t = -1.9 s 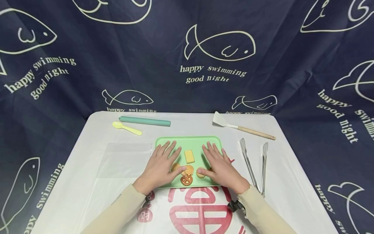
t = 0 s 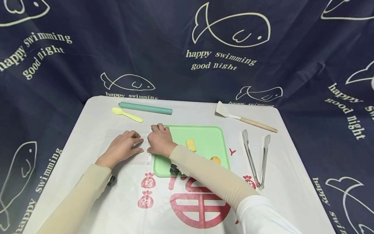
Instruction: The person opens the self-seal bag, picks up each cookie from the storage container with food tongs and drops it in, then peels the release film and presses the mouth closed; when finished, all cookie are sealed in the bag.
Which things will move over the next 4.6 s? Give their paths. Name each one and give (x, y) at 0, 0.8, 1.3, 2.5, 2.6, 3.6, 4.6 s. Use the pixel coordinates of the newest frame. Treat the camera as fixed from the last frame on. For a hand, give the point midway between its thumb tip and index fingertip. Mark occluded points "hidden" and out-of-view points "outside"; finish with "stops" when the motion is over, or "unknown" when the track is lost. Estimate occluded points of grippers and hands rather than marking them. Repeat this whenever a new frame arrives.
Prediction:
metal food tongs: (257, 158) (257, 158) (257, 158) (251, 151) (250, 152) (239, 165) (237, 164)
left hand: (145, 146) (143, 142) stops
right hand: (153, 149) (154, 150) (154, 145) (262, 160) (262, 160) (251, 169) (248, 168)

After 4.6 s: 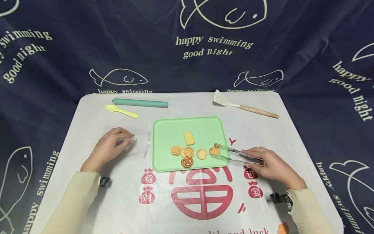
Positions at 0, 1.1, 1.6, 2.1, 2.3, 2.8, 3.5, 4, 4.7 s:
metal food tongs: (237, 155) (232, 152) (233, 151) (232, 154) (231, 154) (231, 148) (229, 153) (229, 147) (170, 138)
round chocolate chip cookie: (214, 152) (209, 149) (209, 151) (209, 151) (208, 151) (208, 153) (206, 150) (205, 142) (149, 142)
right hand: (248, 159) (242, 156) (243, 154) (242, 157) (241, 157) (240, 153) (239, 157) (238, 152) (181, 139)

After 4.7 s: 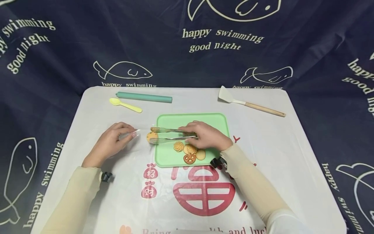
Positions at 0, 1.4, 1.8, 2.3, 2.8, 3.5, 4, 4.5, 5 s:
metal food tongs: (174, 135) (195, 139) (213, 148) (218, 145) (219, 146) (215, 147) (215, 146) (214, 145) (202, 142)
round chocolate chip cookie: (152, 137) (130, 145) stops
round spiral-ridged cookie: (191, 149) (191, 149) (191, 149) (193, 145) (193, 144) (193, 145) (193, 144) (192, 143) (180, 141)
right hand: (185, 136) (205, 142) (223, 150) (230, 148) (230, 150) (225, 150) (225, 149) (223, 148) (212, 145)

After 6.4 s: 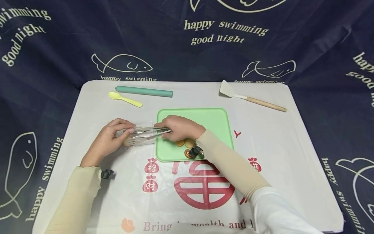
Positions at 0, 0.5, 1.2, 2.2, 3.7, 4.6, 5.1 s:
metal food tongs: (150, 133) (201, 128) (219, 130) (215, 127) (166, 133) (158, 131) (204, 137)
yellow rectangular biscuit: (194, 128) (194, 128) (196, 123) (196, 121) (147, 135) (137, 137) (138, 137)
right hand: (161, 132) (210, 131) (229, 134) (225, 130) (177, 134) (169, 132) (214, 140)

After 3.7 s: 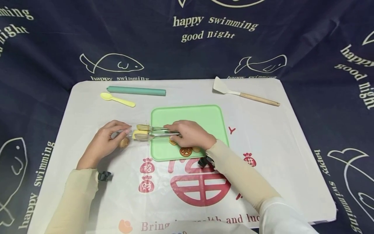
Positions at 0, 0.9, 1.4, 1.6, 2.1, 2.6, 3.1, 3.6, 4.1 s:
metal food tongs: (159, 133) (151, 131) (198, 135) (214, 140) (222, 139) (224, 136) (219, 137) (219, 137) (211, 136)
yellow rectangular biscuit: (140, 135) (130, 138) stops
plain round cookie: (197, 146) (197, 146) (197, 146) (197, 146) (199, 140) (198, 136) (197, 135) (197, 136) (188, 135)
right hand: (170, 133) (162, 131) (208, 137) (223, 143) (233, 142) (235, 139) (230, 140) (230, 141) (221, 138)

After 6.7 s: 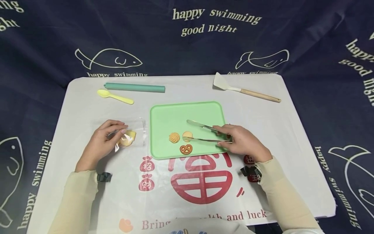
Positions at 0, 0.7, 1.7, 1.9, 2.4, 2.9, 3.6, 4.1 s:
metal food tongs: (209, 134) (216, 131) (211, 133) (210, 133) (211, 133) (202, 129) (157, 130) (146, 130)
plain round cookie: (188, 136) (189, 131) (189, 131) (189, 131) (190, 131) (180, 128) (137, 132) (128, 134)
right hand: (219, 137) (227, 133) (221, 137) (221, 137) (222, 136) (212, 133) (169, 128) (158, 129)

